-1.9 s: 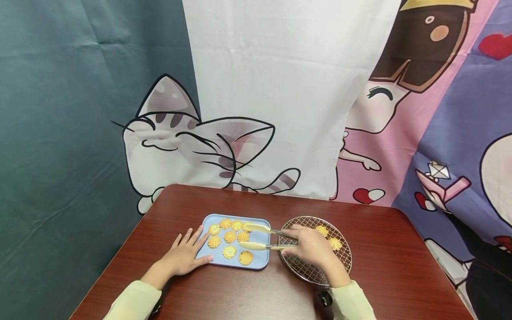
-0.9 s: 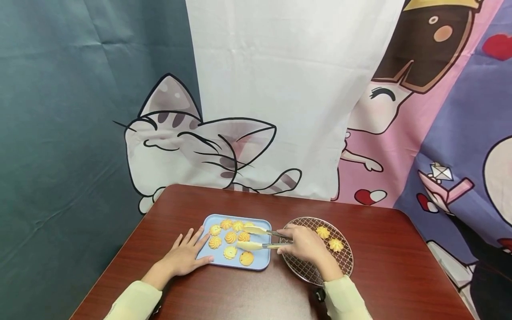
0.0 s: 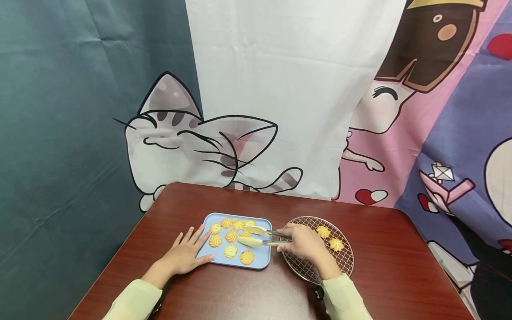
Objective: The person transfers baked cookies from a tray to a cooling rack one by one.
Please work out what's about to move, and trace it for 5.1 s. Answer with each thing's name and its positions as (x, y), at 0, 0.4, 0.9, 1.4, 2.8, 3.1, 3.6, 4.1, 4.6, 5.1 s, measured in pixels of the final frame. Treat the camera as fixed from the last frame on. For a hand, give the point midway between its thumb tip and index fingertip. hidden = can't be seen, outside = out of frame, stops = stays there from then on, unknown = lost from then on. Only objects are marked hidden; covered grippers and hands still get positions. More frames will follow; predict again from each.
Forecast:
metal tongs with cream tips: (270, 237) (270, 237) (271, 239) (271, 239) (309, 234) (318, 233) (326, 234) stops
golden swirl cookie: (245, 235) (245, 235) (246, 236) (247, 236) (285, 226) (294, 224) (303, 225) (307, 225) stops
right hand: (276, 242) (277, 242) (278, 244) (278, 244) (320, 239) (328, 240) (336, 241) stops

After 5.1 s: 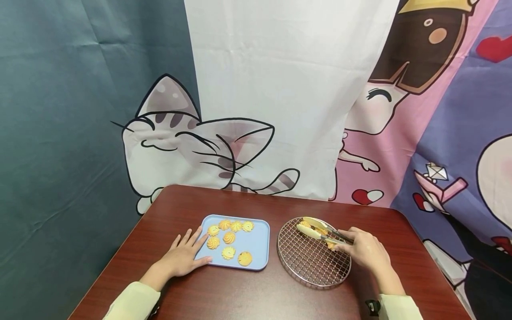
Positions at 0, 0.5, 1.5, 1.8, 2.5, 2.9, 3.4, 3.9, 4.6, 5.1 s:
metal tongs with cream tips: (326, 235) (326, 234) (297, 236) (291, 240) (280, 252) (276, 252) stops
right hand: (337, 241) (335, 240) (305, 242) (299, 246) (287, 256) (283, 256) (280, 257) stops

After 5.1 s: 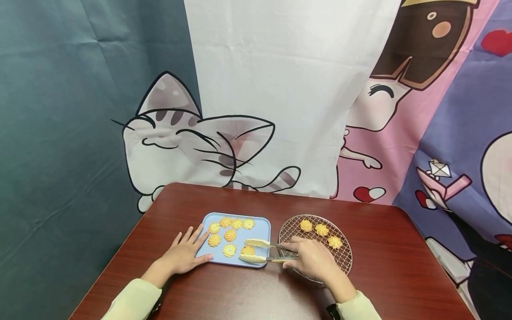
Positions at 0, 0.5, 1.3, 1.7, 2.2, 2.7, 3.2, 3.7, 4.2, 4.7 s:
metal tongs with cream tips: (274, 252) (274, 253) (295, 241) (304, 238) (311, 237) (316, 235) stops
round golden cookie: (249, 252) (248, 251) (269, 234) (276, 230) (285, 227) (291, 225) (293, 226) (293, 227) stops
right hand: (281, 258) (282, 258) (304, 247) (313, 245) (320, 242) (326, 242) stops

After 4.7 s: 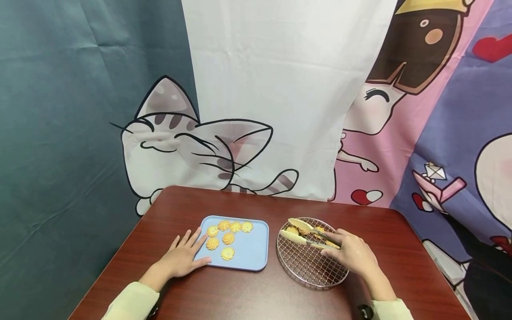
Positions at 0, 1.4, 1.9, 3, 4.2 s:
metal tongs with cream tips: (314, 237) (277, 249) (268, 252) (257, 256) (258, 255)
right hand: (324, 243) (283, 253) (274, 256) (262, 260) (264, 260)

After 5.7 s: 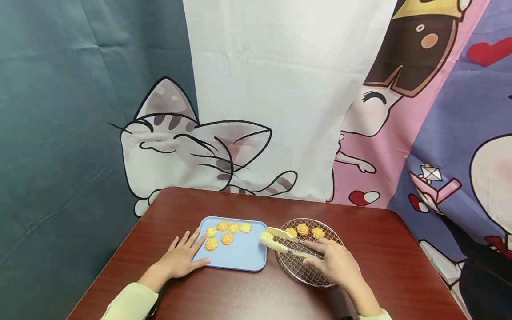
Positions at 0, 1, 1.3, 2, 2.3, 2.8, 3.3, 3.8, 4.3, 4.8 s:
metal tongs with cream tips: (295, 247) (322, 250) (327, 251) (333, 254) (334, 254) (334, 255) (334, 255) (331, 254) (314, 249) (299, 245)
pale yellow swirl cookie: (266, 236) (294, 236) (298, 237) (305, 240) stops
right hand: (304, 253) (331, 257) (337, 259) (344, 261) (344, 262) (344, 263) (344, 264) (341, 262) (322, 255) (308, 248)

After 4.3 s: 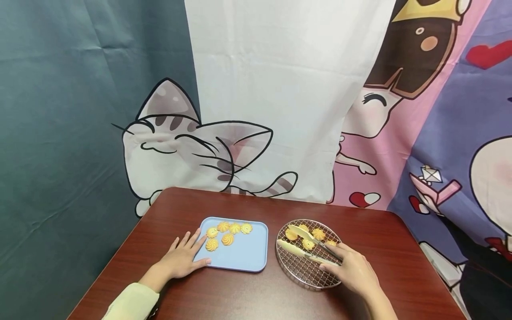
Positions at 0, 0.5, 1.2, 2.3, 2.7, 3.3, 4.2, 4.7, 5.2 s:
metal tongs with cream tips: (314, 250) (299, 246) (284, 241) (272, 238) (271, 238) (272, 237) (281, 240) (294, 244) (305, 247)
pale yellow swirl cookie: (246, 228) (246, 228) (246, 228) (246, 228) (246, 228) (246, 228) (254, 229) (266, 230) (277, 232)
right hand: (323, 255) (308, 249) (292, 245) (276, 244) (275, 243) (276, 243) (288, 246) (302, 251) (314, 254)

